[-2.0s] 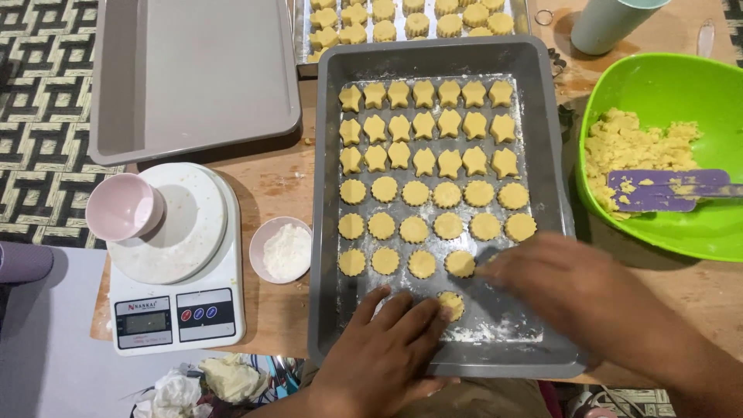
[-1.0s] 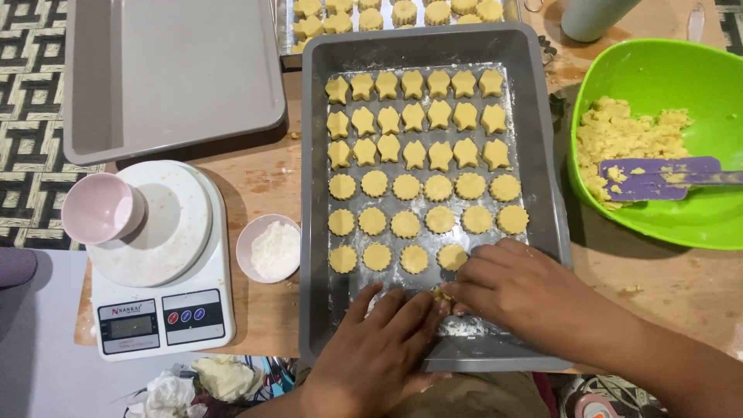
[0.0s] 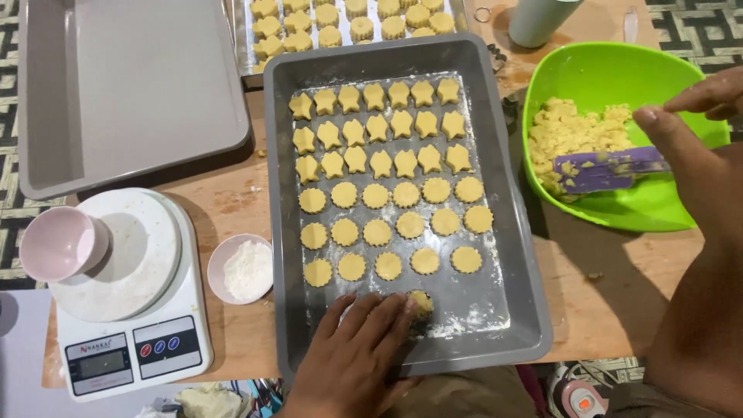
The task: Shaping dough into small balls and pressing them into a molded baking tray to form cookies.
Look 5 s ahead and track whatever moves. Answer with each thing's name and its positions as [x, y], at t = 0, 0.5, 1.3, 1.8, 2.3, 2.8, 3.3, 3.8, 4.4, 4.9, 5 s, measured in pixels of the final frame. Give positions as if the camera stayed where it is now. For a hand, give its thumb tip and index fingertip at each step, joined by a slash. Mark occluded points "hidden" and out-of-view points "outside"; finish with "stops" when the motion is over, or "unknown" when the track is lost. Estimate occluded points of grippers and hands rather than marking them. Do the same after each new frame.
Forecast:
left hand: [420, 382]/[412, 305] [419, 378]/[407, 306] [418, 382]/[398, 309] [417, 380]/[400, 306] [420, 378]/[417, 319] [422, 378]/[412, 318] [426, 378]/[408, 318] [421, 389]/[421, 320] stops
right hand: [643, 105]/[672, 109] [474, 318]/[423, 305] [460, 308]/[412, 298] [472, 313]/[421, 302] [472, 313]/[417, 300] [471, 306]/[415, 299] [474, 308]/[420, 302] [487, 307]/[429, 299] [475, 305]/[420, 286] [476, 310]/[420, 293] [489, 297]/[424, 284]

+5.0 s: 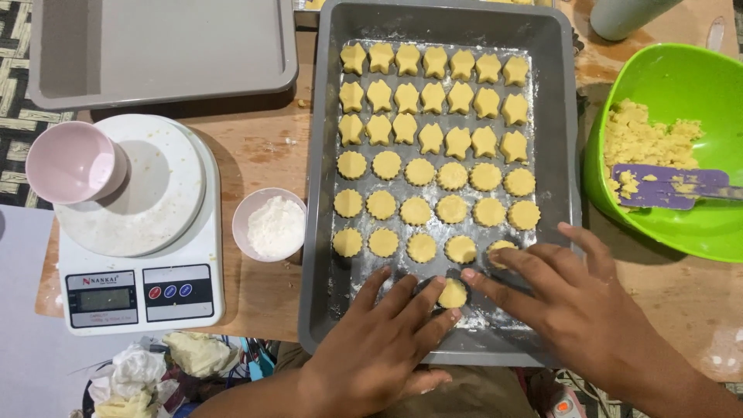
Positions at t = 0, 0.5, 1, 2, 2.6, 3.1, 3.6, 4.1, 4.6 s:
right hand: [530, 301]/[468, 276] [700, 159]/[701, 145] [653, 190]/[658, 184] [674, 189]/[706, 163] [742, 175]/[729, 136] outside [467, 299]/[439, 270] [468, 284]/[449, 261] [509, 310]/[459, 290]

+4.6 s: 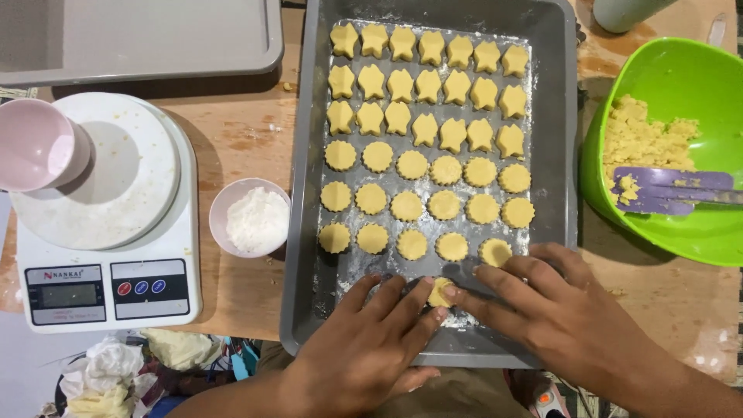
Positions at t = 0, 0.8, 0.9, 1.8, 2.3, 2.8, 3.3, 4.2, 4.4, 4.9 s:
right hand: [501, 310]/[451, 289] [505, 311]/[463, 289] [501, 314]/[453, 292] [491, 320]/[441, 290] [498, 316]/[450, 291] [511, 317]/[463, 283] [483, 322]/[463, 295] [489, 324]/[466, 300] [491, 327]/[466, 301] [489, 336]/[466, 311]

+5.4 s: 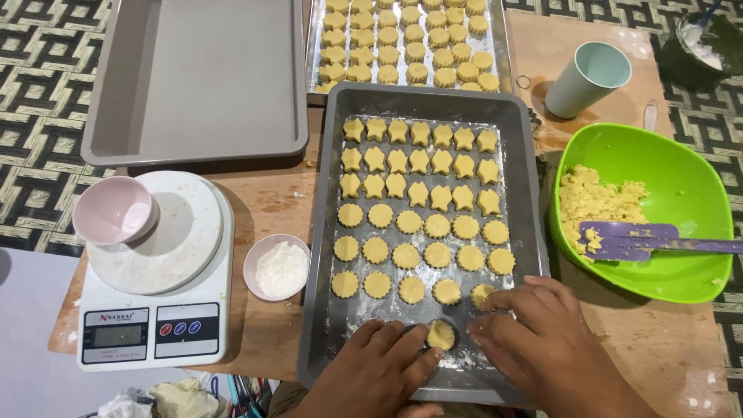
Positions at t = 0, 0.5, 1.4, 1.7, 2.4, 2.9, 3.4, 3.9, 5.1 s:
left hand: [441, 408]/[433, 353] [442, 409]/[435, 348] [446, 409]/[433, 354] [445, 408]/[434, 353] [426, 379]/[436, 352] [425, 377]/[436, 351] [423, 380]/[438, 352] [430, 380]/[435, 353] [425, 389]/[438, 354]
right hand: [482, 339]/[478, 331] [449, 333]/[438, 317] stops

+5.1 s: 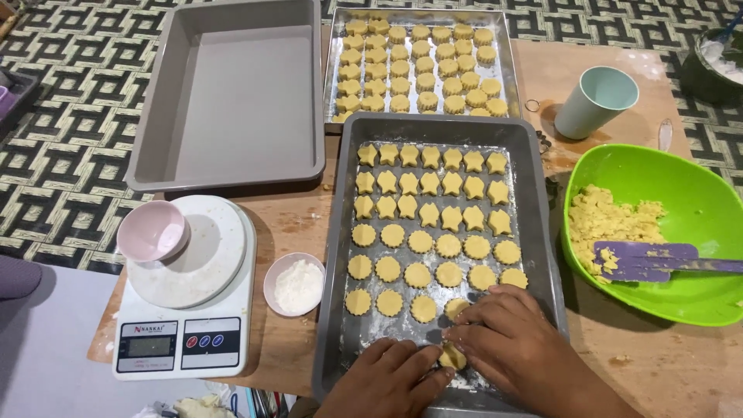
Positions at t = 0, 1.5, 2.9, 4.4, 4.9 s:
left hand: [437, 408]/[450, 372] [440, 392]/[449, 371] [434, 397]/[450, 378] [141, 323]/[87, 233] [317, 349]/[286, 335]
right hand: [459, 354]/[448, 335] [458, 343]/[450, 328] [459, 348]/[449, 336] [461, 354]/[450, 334] outside/[491, 393]

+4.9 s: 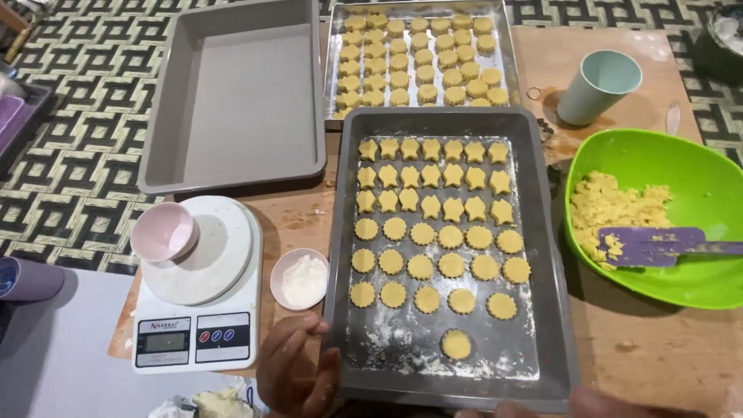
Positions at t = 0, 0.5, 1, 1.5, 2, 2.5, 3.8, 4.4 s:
small fluted round cookie mold filled with dough: [456, 345] [456, 345] [456, 345] [460, 345] [486, 351] [533, 263] [464, 281] [459, 290]
left hand: [326, 344]/[294, 331] [296, 351]/[275, 322] [303, 354]/[282, 322] [317, 342]/[301, 311] [333, 339]/[320, 316] [394, 395]/[392, 360] [464, 338]/[461, 245] [461, 320]/[467, 263]

